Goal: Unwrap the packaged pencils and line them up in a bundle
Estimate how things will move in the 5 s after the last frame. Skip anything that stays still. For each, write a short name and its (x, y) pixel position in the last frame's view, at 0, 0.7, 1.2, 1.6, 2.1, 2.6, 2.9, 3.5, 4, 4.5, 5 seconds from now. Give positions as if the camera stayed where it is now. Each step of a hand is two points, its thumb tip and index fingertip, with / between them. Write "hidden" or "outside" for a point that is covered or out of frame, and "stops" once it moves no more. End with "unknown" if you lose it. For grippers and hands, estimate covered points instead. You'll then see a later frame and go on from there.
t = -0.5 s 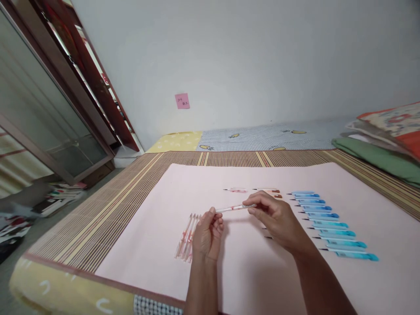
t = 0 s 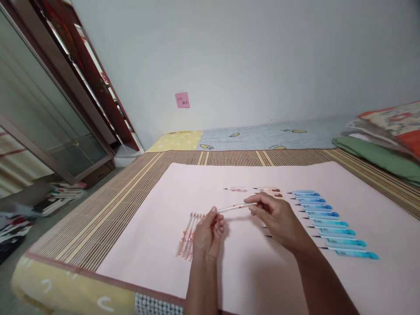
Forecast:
pink patterned pen: (236, 207) (237, 206) (245, 203) stops
left hand: (217, 208)/(217, 213) (218, 209)/(218, 211) (232, 214)/(226, 213) (227, 210)/(225, 214) (231, 211)/(228, 215) (231, 211)/(228, 214) (229, 211)/(226, 215) (232, 212)/(228, 215) (230, 210)/(227, 216) (234, 212)/(230, 215) (234, 212)/(230, 215)
right hand: (250, 206)/(246, 204) (249, 205)/(246, 202) (242, 201)/(244, 206) (242, 202)/(236, 197) (240, 202)/(235, 197) (241, 203)/(235, 199) (239, 204)/(233, 196) (239, 202)/(238, 202) stops

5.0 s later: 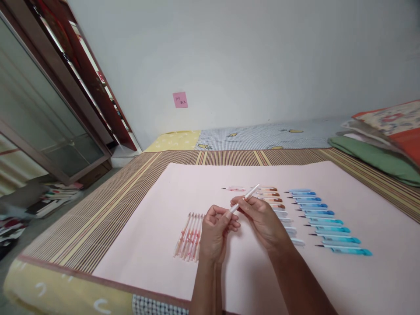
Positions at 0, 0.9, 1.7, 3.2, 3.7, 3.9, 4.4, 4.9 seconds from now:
pink patterned pen: (243, 199) (233, 196) (231, 199) (222, 214) (222, 222) (219, 225) (207, 235) (212, 235)
left hand: (232, 211)/(228, 214) (222, 208)/(219, 211) (222, 209)/(215, 207) (216, 208)/(215, 213) (169, 211)/(170, 211) (162, 214)/(161, 213) (153, 218)/(152, 218) (157, 218)/(156, 217)
right hand: (238, 199)/(234, 201) (249, 195)/(245, 181) (250, 193)/(246, 183) (229, 213)/(229, 215) (226, 225)/(229, 232) (222, 232)/(220, 229) (210, 240)/(207, 225) (215, 240)/(210, 227)

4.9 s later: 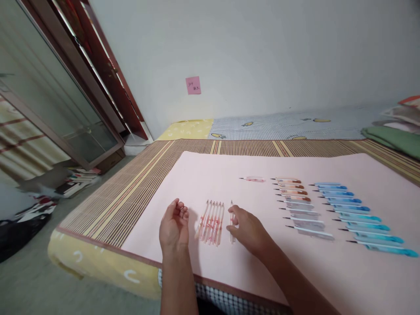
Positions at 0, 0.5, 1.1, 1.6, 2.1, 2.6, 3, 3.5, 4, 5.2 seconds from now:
pink patterned pen: (232, 221) (225, 224) stops
pink patterned pen: (255, 179) (255, 179) (255, 179) (255, 179) (255, 179) (255, 179) (255, 179) (250, 178) (249, 205) (274, 234)
left hand: (178, 202)/(177, 201) (179, 203)/(178, 201) (179, 202)/(178, 201) (202, 214)/(204, 214) (203, 220)/(202, 215) (203, 213)/(200, 209) (212, 191)/(213, 190) (226, 188)/(225, 190) (225, 191)/(223, 191) (229, 196)/(236, 197)
right hand: (234, 226)/(228, 214) (227, 232)/(223, 211) (225, 232)/(221, 211) (227, 221)/(223, 213) (223, 223)/(221, 215) (225, 225)/(223, 220) (237, 212)/(232, 208) (259, 180)/(252, 179) (251, 205)/(252, 206) (284, 221)/(280, 224)

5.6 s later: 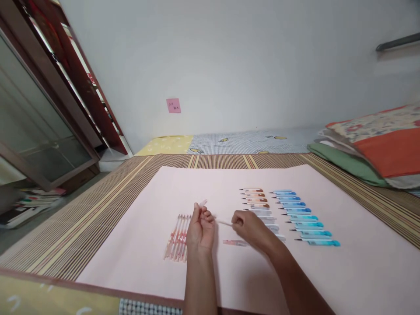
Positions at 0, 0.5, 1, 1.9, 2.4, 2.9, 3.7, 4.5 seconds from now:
pink patterned pen: (235, 242) (235, 242) (235, 242) (235, 242) (235, 242) (235, 242) (254, 197) (239, 204)
thin white pen refill: (226, 223) (243, 197) (243, 200) (233, 204) (234, 205) (211, 199) (222, 201) hidden
left hand: (198, 205)/(200, 206) (209, 206)/(209, 206) (215, 205)/(214, 206) (222, 208)/(218, 206) (223, 206)/(221, 209) (203, 208)/(203, 209) (209, 208)/(210, 209) (218, 206)/(217, 213)
right hand: (239, 225)/(235, 226) (258, 193)/(252, 195) (256, 194)/(252, 198) (246, 196)/(237, 200) (244, 196)/(234, 201) (237, 231)/(235, 229) (252, 197)/(252, 194) (247, 201)/(243, 199)

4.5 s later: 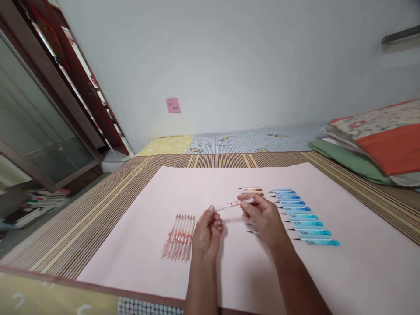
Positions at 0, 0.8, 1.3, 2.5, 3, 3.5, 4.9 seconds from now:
pink patterned pen: (235, 204) (231, 205) (235, 203) (238, 203) (238, 204) (240, 203) (223, 213)
left hand: (214, 206)/(213, 213) (220, 215)/(213, 201) (221, 213)/(214, 203) (215, 204)/(223, 208) (227, 211)/(224, 208) (223, 208)/(224, 215) (208, 207)/(208, 209)
right hand: (242, 201)/(239, 199) (240, 200)/(238, 200) (245, 196)/(245, 201) (246, 194)/(247, 203) (246, 194)/(247, 204) (232, 206)/(232, 204) (246, 217)/(225, 210)

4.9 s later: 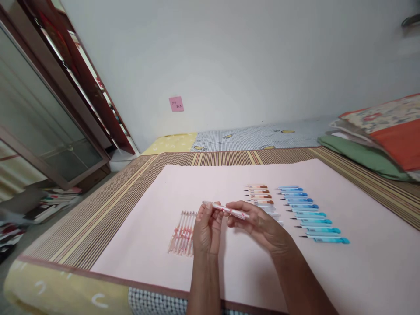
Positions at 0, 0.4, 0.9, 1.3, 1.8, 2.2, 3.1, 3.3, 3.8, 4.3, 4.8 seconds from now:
pink patterned pen: (226, 209) (225, 209) (224, 218) (218, 226) (205, 235) (200, 235) (204, 235) (205, 233) (200, 236) stops
left hand: (212, 203)/(212, 205) (209, 203)/(208, 204) (213, 203)/(214, 209) (186, 204)/(189, 207) (162, 217)/(162, 215) (159, 219)/(158, 217) (165, 218)/(164, 217) stops
right hand: (250, 213)/(229, 206) (247, 212)/(230, 206) (235, 216)/(226, 214) (215, 226)/(218, 225) (201, 239)/(204, 222) (201, 259)/(203, 240) (207, 253)/(204, 246) (209, 249)/(204, 238) (200, 252)/(200, 244) (209, 255)/(204, 248) (206, 255)/(202, 247)

